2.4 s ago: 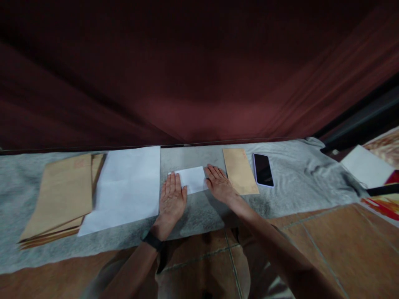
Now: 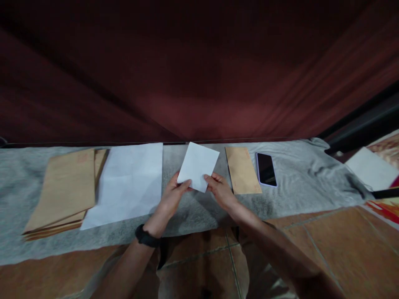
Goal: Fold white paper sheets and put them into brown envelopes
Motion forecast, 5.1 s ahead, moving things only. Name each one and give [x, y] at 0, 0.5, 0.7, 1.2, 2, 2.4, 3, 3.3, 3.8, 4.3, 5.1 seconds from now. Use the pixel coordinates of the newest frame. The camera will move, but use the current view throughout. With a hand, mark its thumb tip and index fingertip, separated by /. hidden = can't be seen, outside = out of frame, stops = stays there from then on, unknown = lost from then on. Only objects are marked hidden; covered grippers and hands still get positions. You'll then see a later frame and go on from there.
folded white paper sheet: [198, 167] [196, 179] stops
left hand: [192, 180]/[190, 171] [183, 182]/[181, 170] [182, 180]/[180, 167] [181, 180]/[185, 167] [206, 201]/[205, 183] [209, 208]/[209, 190] [209, 210]/[204, 192] [209, 210]/[203, 191] [201, 204]/[194, 184] [193, 190]/[183, 174] [183, 183]/[180, 168]
right hand: [205, 175]/[201, 176] [212, 178]/[212, 178] [212, 182]/[211, 182] [214, 182]/[214, 183] [213, 183]/[215, 183] [211, 178]/[211, 171] [199, 190]/[194, 177] [203, 188]/[200, 175] [209, 187]/[209, 172] [207, 185]/[206, 170] [207, 182]/[204, 166]

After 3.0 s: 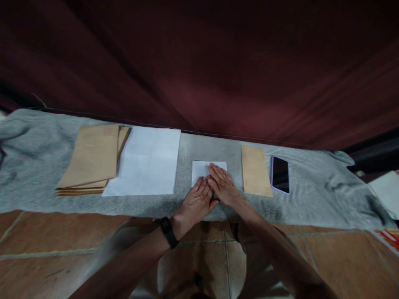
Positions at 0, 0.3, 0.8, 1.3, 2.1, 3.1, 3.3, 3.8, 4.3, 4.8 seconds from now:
folded white paper sheet: [209, 174] [209, 174] [209, 174] [209, 174] [209, 172] [208, 165] [211, 170] [202, 154] [205, 169] [204, 171]
left hand: [217, 202]/[214, 184] [218, 202]/[214, 182] [211, 195]/[207, 175] [205, 180]/[197, 163] [196, 171]/[196, 156] [202, 183]/[212, 175] [200, 186]/[215, 178] [192, 159]/[194, 157] unknown
right hand: [211, 181]/[207, 168] [214, 180]/[213, 167] [220, 180]/[222, 166] [218, 178]/[220, 163] [219, 175]/[218, 159] [232, 174]/[225, 171] [242, 166]/[235, 162] [253, 159]/[250, 152] [213, 172]/[207, 162] [202, 181]/[201, 167]

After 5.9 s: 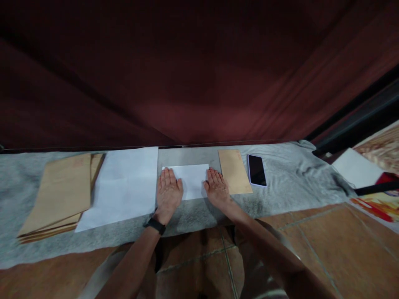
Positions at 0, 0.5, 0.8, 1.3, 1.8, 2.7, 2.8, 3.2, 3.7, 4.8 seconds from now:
folded white paper sheet: [186, 182] [186, 182] [186, 182] [186, 182] [186, 182] [186, 182] [186, 182] [185, 181] [190, 166] [185, 184]
left hand: [179, 181]/[170, 170] [188, 180]/[183, 169] [181, 183]/[175, 171] [190, 186]/[190, 173] [192, 192]/[192, 177] [194, 194]/[190, 179] [193, 194]/[190, 179] [195, 193]/[189, 179] [158, 168]/[155, 156] [175, 191]/[175, 194]
right hand: [206, 182]/[207, 170] [192, 185]/[193, 173] [199, 183]/[200, 171] [197, 182]/[195, 172] [196, 186]/[195, 174] [207, 181]/[209, 174] [206, 181]/[209, 176] [204, 180]/[207, 184] [210, 183]/[203, 181] [202, 177]/[200, 173]

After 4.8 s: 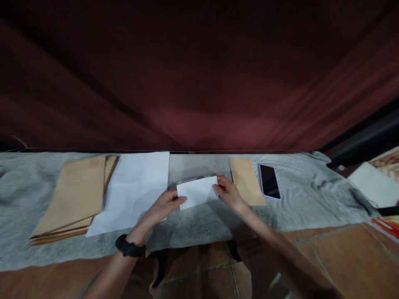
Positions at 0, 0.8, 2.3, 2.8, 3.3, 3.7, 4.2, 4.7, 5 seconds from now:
left hand: [188, 199]/[187, 202] [181, 197]/[179, 191] [192, 199]/[186, 184] [189, 198]/[183, 184] [201, 199]/[200, 184] [193, 198]/[188, 184] [193, 199]/[190, 184] [190, 199]/[184, 185] [208, 207]/[206, 189]
right hand: [214, 186]/[212, 181] [198, 199]/[194, 188] [206, 194]/[204, 181] [204, 193]/[204, 180] [209, 192]/[208, 178] [215, 191]/[214, 178] [203, 199]/[200, 186] [213, 194]/[213, 182] [213, 194]/[213, 181]

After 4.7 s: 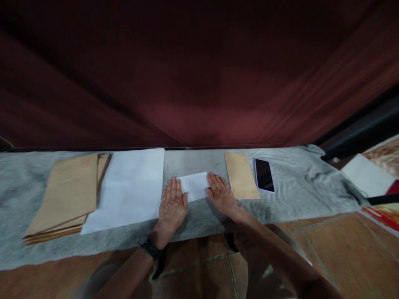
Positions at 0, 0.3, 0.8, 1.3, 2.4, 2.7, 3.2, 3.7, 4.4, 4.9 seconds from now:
left hand: [185, 195]/[179, 181] [202, 202]/[200, 184] [195, 201]/[185, 184] [196, 200]/[186, 183] [182, 187]/[179, 173] [185, 187]/[181, 171] [195, 195]/[186, 180] [188, 194]/[182, 180] [191, 197]/[185, 182] [191, 198]/[182, 182]
right hand: [208, 190]/[208, 177] [208, 190]/[208, 177] [213, 186]/[211, 178] [206, 187]/[207, 187] [193, 193]/[189, 182] [192, 196]/[189, 183] [201, 192]/[199, 179] [209, 190]/[208, 177] [203, 194]/[202, 180] [210, 193]/[209, 179]

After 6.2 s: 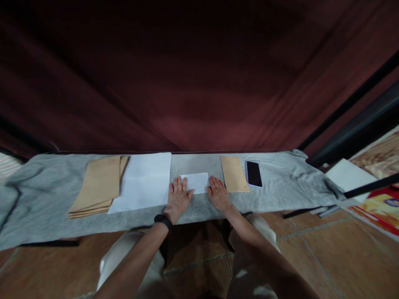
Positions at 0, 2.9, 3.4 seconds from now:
brown envelope with red print: [99, 182] [166, 183] [182, 184]
left hand: [192, 191]/[185, 179] [179, 193]/[173, 193] [191, 202]/[187, 208]
right hand: [209, 188]/[209, 179] [194, 184]/[190, 186] [198, 186]/[195, 185]

